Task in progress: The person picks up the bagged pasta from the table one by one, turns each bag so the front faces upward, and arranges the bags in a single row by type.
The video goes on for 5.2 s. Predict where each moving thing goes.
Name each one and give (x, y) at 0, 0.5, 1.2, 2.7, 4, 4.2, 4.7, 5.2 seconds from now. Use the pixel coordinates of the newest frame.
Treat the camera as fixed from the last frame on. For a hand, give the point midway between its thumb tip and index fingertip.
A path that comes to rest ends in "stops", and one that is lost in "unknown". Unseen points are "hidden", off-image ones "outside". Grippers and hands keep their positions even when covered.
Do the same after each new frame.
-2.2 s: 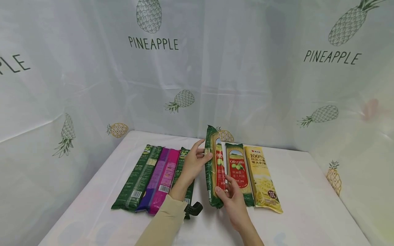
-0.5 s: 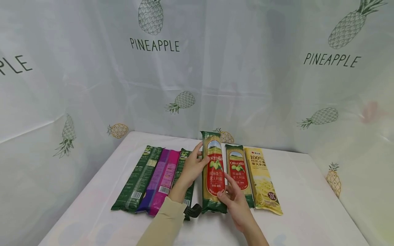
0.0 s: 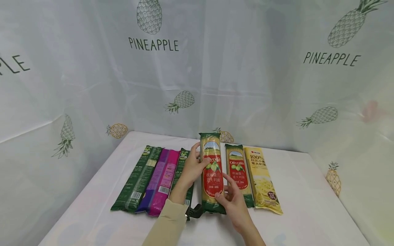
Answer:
left hand: (206, 150) (207, 151) (206, 151) (216, 151) (215, 154) stops
right hand: (220, 185) (220, 186) (221, 189) (226, 185) (225, 189) (226, 191) (226, 192) (223, 189)

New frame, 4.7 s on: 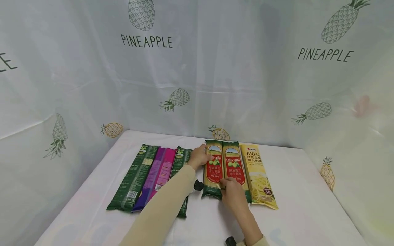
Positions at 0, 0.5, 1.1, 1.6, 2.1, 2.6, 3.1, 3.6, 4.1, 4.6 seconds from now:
green and red Olivoila pasta bag: (177, 168) (177, 168) (177, 168) (179, 181) (185, 182) (187, 179) (195, 171) stops
left hand: (211, 153) (209, 152) (179, 150) (180, 153) (185, 155) (187, 151) (192, 140) (195, 138) (199, 139) (207, 141)
right hand: (223, 189) (219, 186) (192, 199) (184, 200) (190, 202) (194, 198) (203, 188) stops

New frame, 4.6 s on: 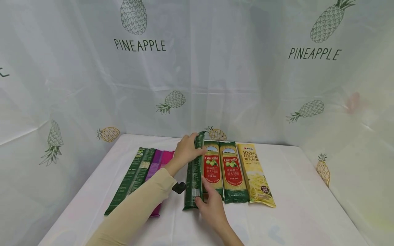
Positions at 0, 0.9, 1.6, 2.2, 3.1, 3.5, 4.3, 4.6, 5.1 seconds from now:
green and red Olivoila pasta bag: (195, 171) (194, 163) (195, 163) (195, 163) (195, 166) (193, 166) stops
left hand: (203, 142) (195, 133) (193, 134) (192, 136) (190, 139) (190, 141) (188, 143) (189, 145) (189, 148)
right hand: (198, 189) (197, 187) (200, 187) (200, 184) (203, 181) (199, 180) (196, 177) (195, 177) (194, 179)

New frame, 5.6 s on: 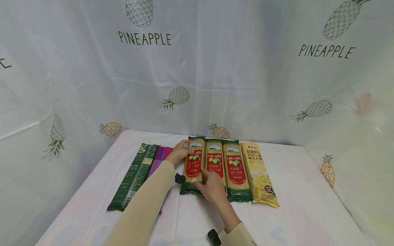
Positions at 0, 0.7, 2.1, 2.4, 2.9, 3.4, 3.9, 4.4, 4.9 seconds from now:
pink and purple pasta bag: (157, 163) (157, 163) (157, 163) (157, 163) (159, 181) (161, 179) (172, 174) (198, 170) (208, 175)
left hand: (193, 146) (193, 146) (160, 146) (157, 152) (162, 154) (164, 154) (171, 143) (194, 136) (202, 142)
right hand: (197, 178) (197, 180) (174, 193) (164, 198) (159, 198) (166, 198) (177, 193) (204, 187) (215, 190)

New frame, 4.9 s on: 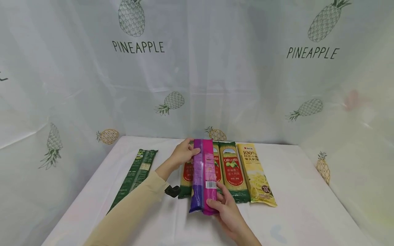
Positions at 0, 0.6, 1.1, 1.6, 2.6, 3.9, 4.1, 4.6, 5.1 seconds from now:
pink and purple pasta bag: (204, 176) (203, 174) (202, 174) (200, 174) (205, 167) (209, 166) (207, 166) (206, 169) (209, 170)
left hand: (198, 144) (204, 145) (208, 144) (205, 146) (203, 136) (203, 136) (202, 137) (201, 137) (202, 140)
right hand: (213, 192) (210, 190) (207, 191) (204, 191) (214, 183) (214, 181) (213, 181) (217, 182) (219, 184)

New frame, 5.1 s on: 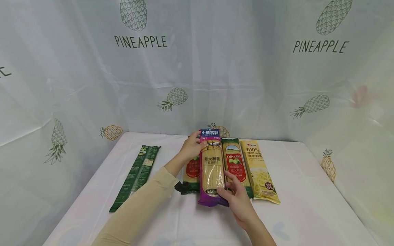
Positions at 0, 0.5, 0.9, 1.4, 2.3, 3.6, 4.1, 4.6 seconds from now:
pink and purple pasta bag: (212, 167) (217, 167) (222, 165) (238, 166) (282, 175) (279, 170) stops
left hand: (205, 136) (208, 138) (215, 137) (229, 141) (272, 157) (272, 158) (272, 160) (271, 157)
right hand: (222, 181) (228, 181) (233, 179) (251, 180) (301, 186) (296, 182) stops

